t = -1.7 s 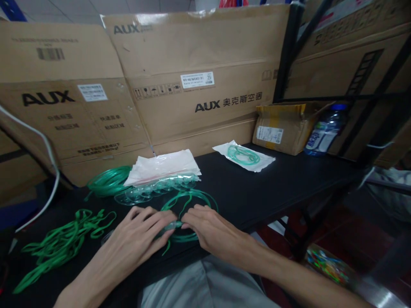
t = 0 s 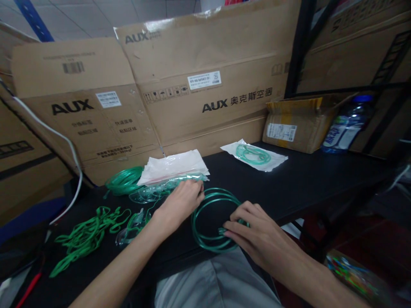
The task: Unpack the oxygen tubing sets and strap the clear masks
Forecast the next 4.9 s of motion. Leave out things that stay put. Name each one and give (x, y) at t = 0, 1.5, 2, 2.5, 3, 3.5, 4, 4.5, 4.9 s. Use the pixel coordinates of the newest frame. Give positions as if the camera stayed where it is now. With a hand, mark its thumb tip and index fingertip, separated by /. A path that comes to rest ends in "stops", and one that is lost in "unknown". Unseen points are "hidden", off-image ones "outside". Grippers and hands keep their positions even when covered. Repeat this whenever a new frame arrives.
coiled green oxygen tubing: (218, 219) (214, 219) (131, 165) (124, 177) (118, 176) stops
clear oxygen mask: (134, 226) (134, 226) (134, 226) (134, 226) (147, 206) (159, 188) (163, 189) (172, 179) (175, 177)
green elastic strap: (144, 216) (144, 216) (144, 216) (144, 216) (156, 205) (168, 195) (158, 205) (175, 199) (170, 203)
left hand: (201, 192)/(201, 193) (199, 240)/(206, 232) (111, 173)/(113, 166) (107, 185)/(112, 177) (120, 185)/(127, 180) (147, 190)/(153, 184) (152, 187)/(161, 178) (165, 189)/(168, 187) (154, 187)/(157, 188)
right hand: (228, 233)/(224, 233) (237, 222)/(223, 222) (152, 164)/(148, 163) (140, 171)/(132, 169) unknown

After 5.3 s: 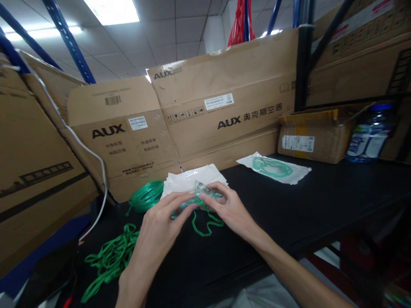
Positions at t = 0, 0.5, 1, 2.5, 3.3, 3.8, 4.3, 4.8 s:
clear oxygen mask: (201, 193) (201, 194) (199, 196) (193, 197) (197, 196) (221, 180) (207, 190) (203, 195)
green elastic strap: (205, 222) (205, 219) (200, 224) (193, 245) (195, 243) (195, 242) (200, 238) (197, 230)
left hand: (194, 206)/(196, 199) (187, 206)/(187, 204) (192, 207)/(193, 208) (188, 203)/(187, 200) (192, 203)/(190, 203) (183, 205)/(181, 209) (203, 252)/(200, 233) (199, 234)/(194, 237)
right hand: (200, 196)/(202, 193) (200, 196)/(201, 192) (198, 199)/(200, 194) (198, 202)/(196, 191) (200, 199)/(197, 190) (214, 183)/(214, 177) (204, 192)/(203, 184) (200, 198)/(199, 190)

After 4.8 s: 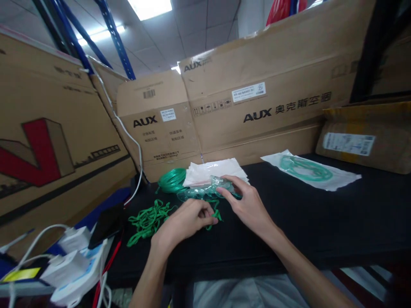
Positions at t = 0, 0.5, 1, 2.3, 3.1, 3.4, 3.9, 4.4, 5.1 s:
clear oxygen mask: (222, 185) (217, 189) (211, 190) (218, 195) (219, 192) (219, 193) (220, 193) (221, 193) (219, 199)
green elastic strap: (213, 215) (152, 210) hidden hidden hidden hidden hidden hidden hidden
small metal nose clip: hidden hidden (206, 195) (213, 195) (214, 187) (214, 187) (215, 187) (216, 185) (214, 196)
left hand: (215, 218)/(210, 220) (149, 206)/(144, 208) (194, 187)/(193, 197) (213, 196)/(215, 192) (216, 193)/(214, 196) (215, 192)/(213, 195) (217, 193)/(216, 196) (217, 193)/(216, 196) (218, 203)/(218, 191)
right hand: (218, 188)/(218, 180) (215, 193)/(214, 183) (214, 200)/(212, 184) (216, 194)/(209, 187) (218, 190)/(214, 184) (218, 190)/(213, 183) (219, 190)/(213, 183) (220, 190)/(214, 184) (217, 190)/(209, 189)

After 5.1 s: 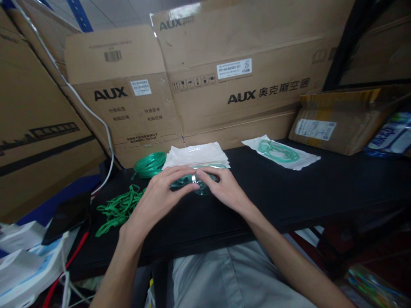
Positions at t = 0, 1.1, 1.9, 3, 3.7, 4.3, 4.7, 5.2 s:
clear oxygen mask: (198, 181) (195, 178) (198, 180) (220, 167) (219, 169) (224, 168) hidden hidden
small metal nose clip: (194, 179) (180, 178) (155, 210) hidden hidden hidden hidden hidden
white and clear packaging pouch: (281, 152) (281, 152) (281, 152) (281, 152) (281, 152) (283, 147) (280, 137) (258, 146)
coiled green oxygen tubing: (279, 151) (279, 151) (279, 151) (279, 151) (279, 151) (282, 147) (280, 138) (261, 145)
left hand: (198, 186)/(198, 173) (180, 185)/(181, 173) (159, 218)/(161, 201) (214, 172)/(216, 166) (212, 171)/(215, 165) (213, 164)/(215, 158) (263, 148)/(260, 155) (233, 141)/(243, 144)
right hand: (197, 173)/(189, 172) (194, 184)/(188, 175) (191, 185)/(189, 175) (227, 168)/(224, 161) (227, 173)/(222, 163) (270, 156)/(269, 156) (289, 147)/(284, 152) (308, 156)/(296, 160)

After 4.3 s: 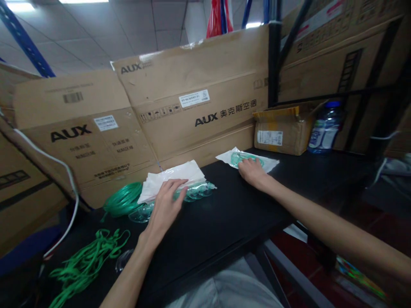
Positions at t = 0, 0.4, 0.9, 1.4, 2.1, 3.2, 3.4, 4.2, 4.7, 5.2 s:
white and clear packaging pouch: (247, 160) (240, 154) (223, 165) (198, 170) (162, 179) (181, 179) (181, 178) (175, 179) stops
coiled green oxygen tubing: (247, 159) (241, 154) (227, 163) (203, 169) (255, 172) (241, 178) (241, 177) (215, 208) (197, 231) (201, 229)
clear oxygen mask: hidden hidden (214, 164) (191, 170) (238, 178) (226, 178) (225, 177) (193, 209) (170, 233) (170, 234)
green elastic strap: hidden hidden hidden hidden (250, 174) (238, 175) (237, 175) (207, 198) (186, 214) (189, 211)
left hand: (186, 188)/(189, 182) (228, 165)/(229, 171) (203, 162)/(213, 163) (179, 168)/(189, 170) (153, 173)/(135, 178) (185, 193)/(176, 181) (181, 187)/(175, 178) (185, 204)/(191, 206) (164, 215)/(169, 208) (173, 240)/(180, 220)
right hand: (240, 169)/(240, 168) (251, 160)/(249, 164) (262, 168)/(256, 172) (222, 170)/(229, 182) (270, 171)/(274, 171) (254, 177)/(254, 184) (254, 176)/(254, 184) unknown

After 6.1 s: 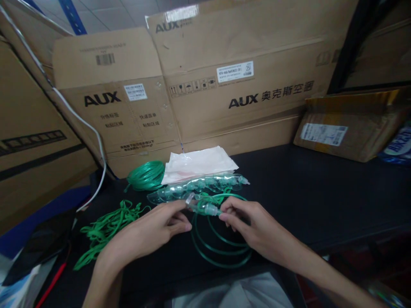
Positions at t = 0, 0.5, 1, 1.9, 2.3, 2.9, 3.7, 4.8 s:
coiled green oxygen tubing: (222, 232) (222, 232) (224, 233) (222, 237) (238, 245) (251, 180) (209, 204) (221, 196)
clear oxygen mask: (201, 205) (199, 221) (201, 228) (178, 219) (174, 223) (174, 224) (175, 227) hidden
green elastic strap: (218, 198) (222, 198) (217, 202) (201, 215) (204, 225) (191, 279) stops
left hand: (189, 225)/(194, 214) (214, 234)/(218, 206) (214, 236)/(219, 229) (178, 209)/(181, 201) (176, 214)/(182, 208) (205, 193)/(190, 167) (189, 177)/(192, 197) (211, 187)/(209, 167)
right hand: (219, 214)/(224, 223) (216, 231)/(222, 232) (223, 233)/(226, 240) (226, 258)/(226, 248) (268, 246)/(264, 249) (237, 149)/(229, 156) (214, 178)/(206, 162) (218, 183)/(218, 175)

